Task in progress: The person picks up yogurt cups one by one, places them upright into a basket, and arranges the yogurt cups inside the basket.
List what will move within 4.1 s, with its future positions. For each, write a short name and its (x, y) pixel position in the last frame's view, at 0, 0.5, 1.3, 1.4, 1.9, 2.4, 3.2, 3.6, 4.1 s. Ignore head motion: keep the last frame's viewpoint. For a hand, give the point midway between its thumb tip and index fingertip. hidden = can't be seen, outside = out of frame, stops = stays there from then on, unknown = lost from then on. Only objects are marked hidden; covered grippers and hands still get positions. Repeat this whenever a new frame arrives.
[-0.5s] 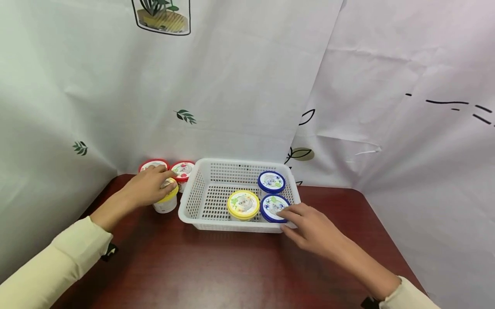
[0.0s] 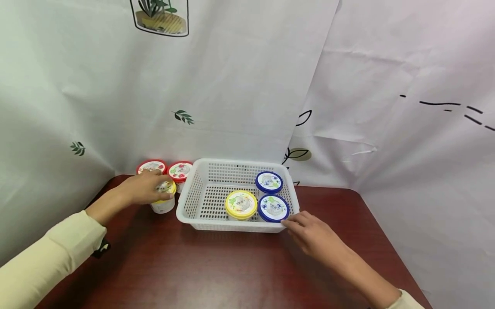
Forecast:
yogurt cup with yellow lid: (160, 195) (160, 195) (160, 199) (160, 199) (157, 201) (154, 190) (154, 185) (161, 182) hidden
left hand: (165, 192) (166, 193) (164, 202) (163, 203) (161, 204) (158, 194) (160, 186) (167, 183) unknown

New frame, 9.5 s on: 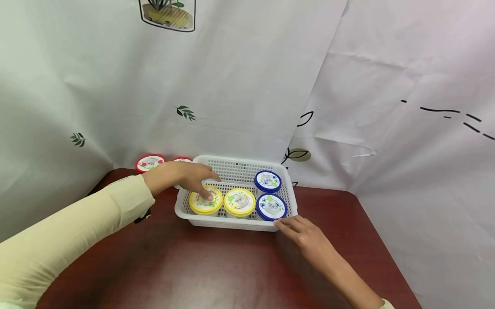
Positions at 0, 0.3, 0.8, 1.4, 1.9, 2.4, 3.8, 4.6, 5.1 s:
yogurt cup with red lid: (151, 167) (151, 167) (151, 167) (151, 167) (151, 167) (155, 171) (152, 171) (149, 175) (144, 183)
left hand: (211, 192) (205, 189) (194, 181) (176, 180) (168, 180) (160, 175) (155, 172) (154, 173) (149, 180)

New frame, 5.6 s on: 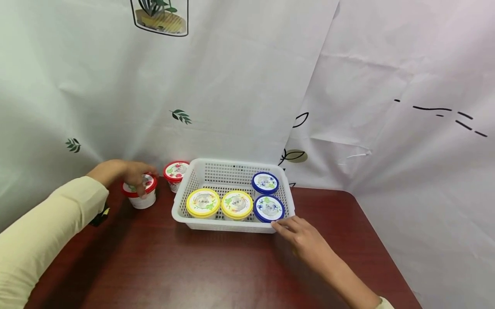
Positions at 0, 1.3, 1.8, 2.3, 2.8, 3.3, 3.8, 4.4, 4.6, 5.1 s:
yogurt cup with red lid: (141, 190) (154, 170) (159, 170) (170, 167) (189, 169) (200, 172) (208, 171) (218, 171) (221, 171) (226, 174)
left hand: (143, 188) (160, 169) (165, 168) (177, 166) (195, 170) (206, 172) (216, 170) (224, 169) (228, 169) (233, 172)

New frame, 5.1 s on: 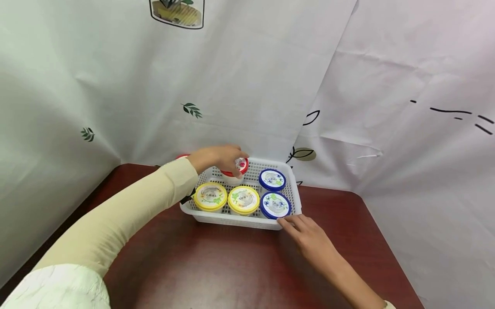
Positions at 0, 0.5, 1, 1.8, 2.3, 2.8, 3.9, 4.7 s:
yogurt cup with red lid: (234, 169) (236, 171) (238, 173) (243, 174) stops
left hand: (242, 168) (244, 171) (245, 174) (251, 176) (251, 177) (253, 177) (236, 169) (221, 171)

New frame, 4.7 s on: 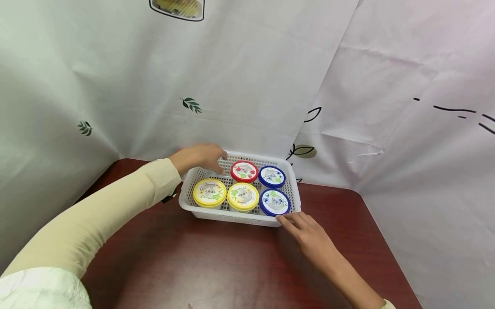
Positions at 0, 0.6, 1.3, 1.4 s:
left hand: (220, 168) (210, 161) (189, 156) (188, 155)

